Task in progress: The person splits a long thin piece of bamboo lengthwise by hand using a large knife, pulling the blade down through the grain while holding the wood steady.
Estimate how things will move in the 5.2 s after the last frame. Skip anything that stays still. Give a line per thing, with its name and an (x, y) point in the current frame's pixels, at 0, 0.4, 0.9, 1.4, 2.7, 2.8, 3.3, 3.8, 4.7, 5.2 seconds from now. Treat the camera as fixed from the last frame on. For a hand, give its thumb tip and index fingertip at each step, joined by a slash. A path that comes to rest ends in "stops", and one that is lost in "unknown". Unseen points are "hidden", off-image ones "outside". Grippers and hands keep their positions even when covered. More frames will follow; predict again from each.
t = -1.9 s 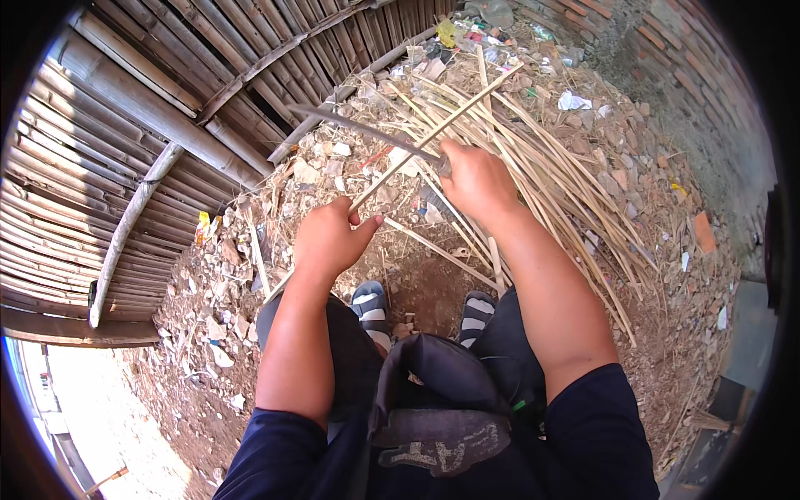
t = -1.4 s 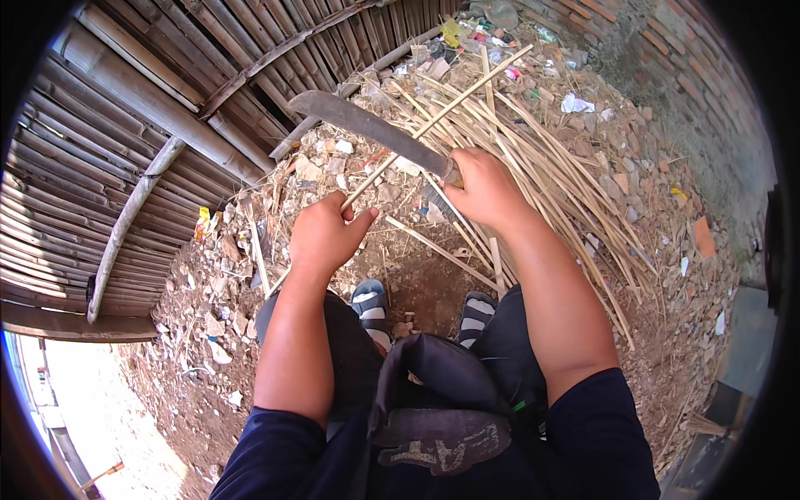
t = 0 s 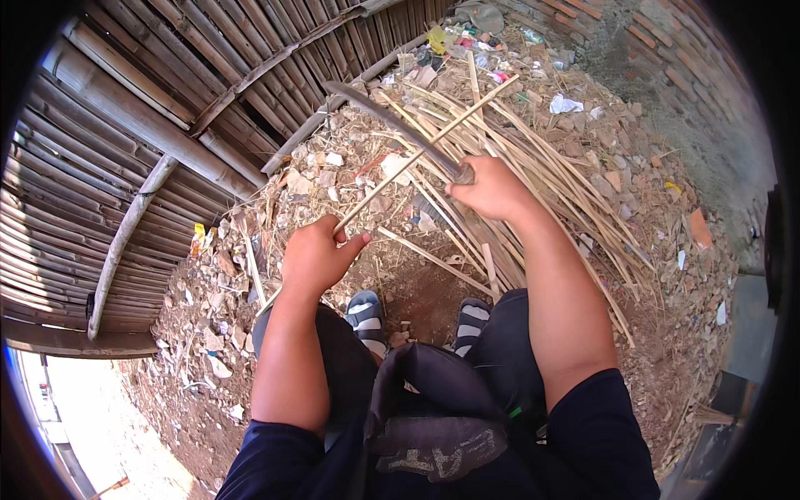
large knife: (404, 129) (375, 156) (472, 90) (549, 80) (359, 168) (350, 185) (366, 154) (362, 160) (375, 150) (387, 129)
long thin bamboo strip: (390, 179) (400, 172) (414, 185) (409, 173) (405, 158) (412, 162) (414, 157) (404, 161) (412, 164) (411, 157)
left hand: (366, 239)/(333, 245) (367, 243)/(334, 248) (373, 234)/(348, 215) (333, 223)/(324, 222) (411, 259)/(389, 250) (411, 261)/(390, 250) (417, 257)/(394, 246) (409, 259)/(383, 253) (404, 265)/(388, 256) (400, 272)/(379, 256)
right hand: (451, 191)/(459, 186) (431, 206)/(443, 194) (449, 164)/(445, 144) (510, 119)/(511, 107) (432, 206)/(443, 186) (433, 209)/(441, 189) (436, 204)/(437, 186) (440, 195)/(442, 180) (442, 194)/(443, 184) (448, 182)/(451, 171)

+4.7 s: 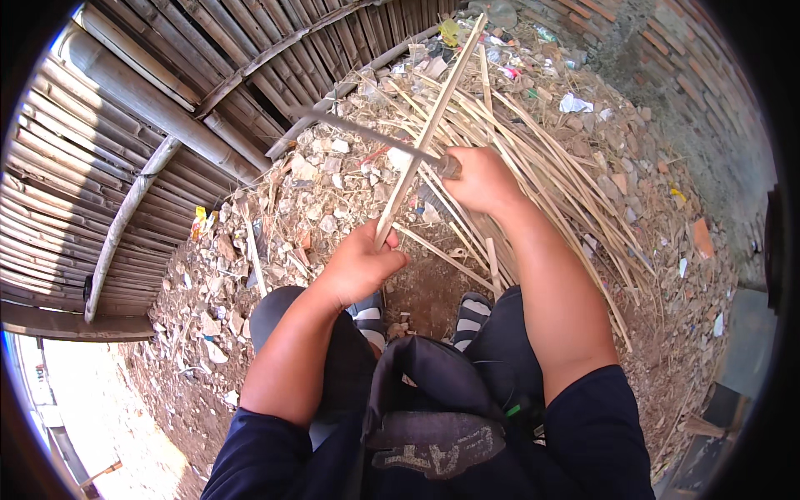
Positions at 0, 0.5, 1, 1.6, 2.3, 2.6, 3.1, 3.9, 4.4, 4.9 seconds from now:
large knife: (381, 137) (395, 117) (356, 159) (423, 106) (386, 141) (447, 86) (434, 94) (445, 86) (481, 65) (473, 81)
long thin bamboo strip: (419, 152) (418, 146) (406, 149) (434, 144) (433, 141) (446, 142) (446, 133) (442, 137) (437, 123) (451, 138)
left hand: (406, 256)/(391, 245) (402, 262)/(381, 245) (396, 261)/(370, 241) (409, 263)/(381, 246) (408, 257)/(381, 242) (410, 260)/(384, 244) (413, 261)/(391, 246) (399, 256)/(377, 244) (387, 242)/(364, 233) (389, 242)/(362, 233)
right hand: (448, 185)/(450, 175) (455, 173)/(458, 162) (448, 178)/(450, 170) (473, 164)/(474, 149) (465, 177)/(469, 163) (486, 156)/(491, 143) (477, 159)/(485, 148) (492, 158)/(494, 142) (497, 142)/(504, 134) (499, 150)/(506, 137)

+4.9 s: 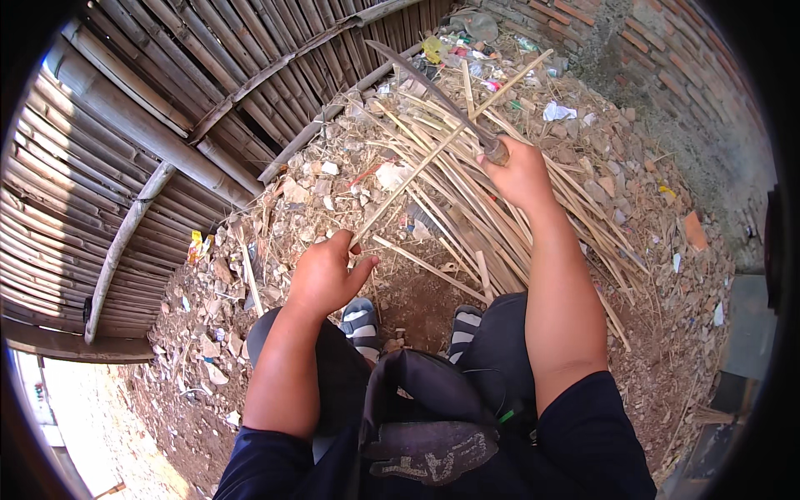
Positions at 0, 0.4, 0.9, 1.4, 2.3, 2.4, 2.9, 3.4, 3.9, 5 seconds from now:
large knife: (446, 101) (401, 127) (534, 102) (511, 98) (350, 189) (344, 207) (340, 190) (337, 206) (386, 130) (367, 172)
long thin bamboo strip: (428, 159) (426, 156) (448, 166) (441, 164) (413, 147) (416, 159) (403, 151) (412, 156) (408, 158) (425, 156)
left hand: (375, 261)/(349, 254) (378, 254)/(352, 256) (371, 251)/(386, 265) (387, 248)/(362, 253) (391, 256)/(361, 255) (393, 252)/(362, 248) (401, 243)/(368, 246) (398, 249)/(368, 249) (394, 246)/(368, 250) (391, 255)/(364, 253)
right hand: (475, 166)/(482, 152) (462, 170)/(472, 163) (492, 132)/(492, 135) (472, 143)/(471, 137) (421, 210)/(427, 192) (423, 215)/(423, 196) (414, 217)/(413, 200) (420, 215)/(422, 200) (430, 193)/(434, 178) (445, 196)/(448, 180)

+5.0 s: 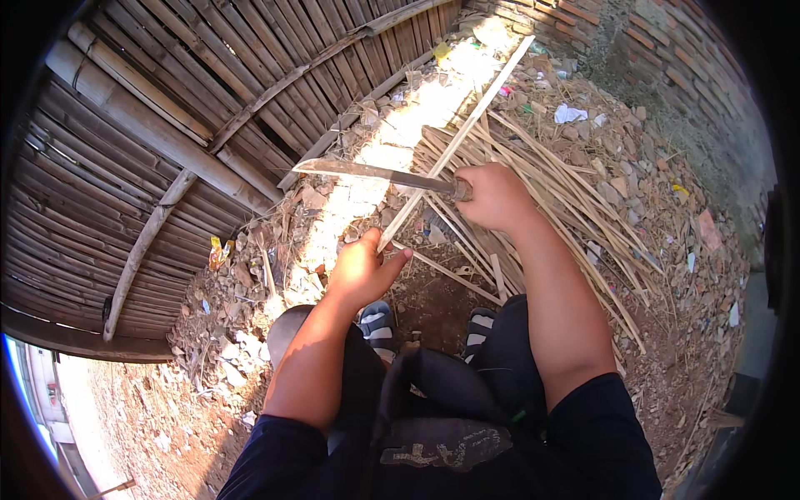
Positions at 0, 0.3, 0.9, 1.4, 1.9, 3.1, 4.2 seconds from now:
large knife: (388, 175) (397, 151) (380, 173) (434, 120) (364, 196) (367, 181) (384, 157)
long thin bamboo strip: (444, 159) (447, 148) (443, 146) (450, 141) (434, 140) (430, 158) (428, 158)
left hand: (410, 255)/(384, 253) (401, 244)/(378, 234) (398, 238)/(379, 234) (402, 245)/(377, 244) (401, 238)/(378, 236) (412, 248)/(380, 239) (408, 247)/(380, 249)
right hand: (463, 198)/(466, 183) (465, 200)/(465, 180) (462, 200)/(460, 175) (483, 185)/(482, 159) (442, 220)/(444, 204) (437, 213)/(436, 197) (449, 199)/(452, 183)

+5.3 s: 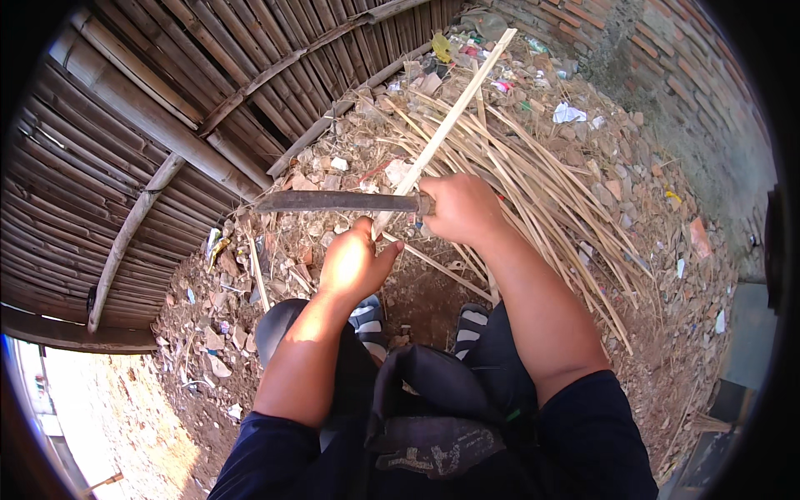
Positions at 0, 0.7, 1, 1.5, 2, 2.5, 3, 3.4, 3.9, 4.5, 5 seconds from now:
large knife: (352, 201) (352, 200) (442, 98) (365, 181) (492, 97) (396, 144) (359, 186) (424, 111) (386, 154) (401, 124) (371, 171)
long thin bamboo strip: (431, 147) (428, 141) (435, 137) (440, 134) (444, 135) (443, 137) (443, 134) (451, 134) (448, 142) (442, 135) (443, 136)
right hand: (432, 208)/(433, 195) (442, 196)/(445, 188) (476, 169)/(482, 158) (448, 200)/(446, 184) (481, 165)/(484, 163) (454, 192)/(451, 179) (444, 195)/(446, 180) (476, 173)/(481, 158) (457, 189)/(457, 169) (460, 183)/(461, 169) (450, 195)/(450, 183)

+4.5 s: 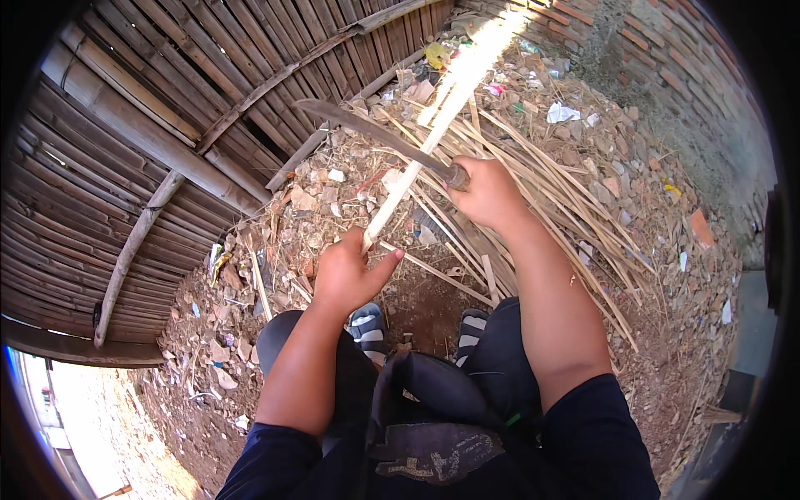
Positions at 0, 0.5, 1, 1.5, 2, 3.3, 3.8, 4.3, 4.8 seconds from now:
large knife: (388, 137) (361, 185) (389, 138) (393, 142) (362, 170) (315, 253) (304, 317) (298, 314) (297, 315)
long thin bamboo strip: (429, 145) (429, 146) (430, 144) (430, 151) (433, 142) (358, 202) (334, 279) (331, 289) (328, 281)
left hand: (396, 255)/(360, 256) (394, 245)/(363, 249) (381, 235)/(365, 251) (379, 234)/(363, 251) (377, 235)/(363, 253) (308, 338)/(297, 350) (301, 403)/(295, 413) (299, 410)/(289, 424) (301, 405)/(292, 415)
right hand: (449, 192)/(449, 178) (440, 204)/(440, 192) (446, 190)/(449, 181) (447, 190)/(444, 177) (444, 189)/(447, 176) (403, 250)/(396, 232) (376, 307)/(366, 293) (372, 312)/(363, 296) (369, 297)/(363, 287)

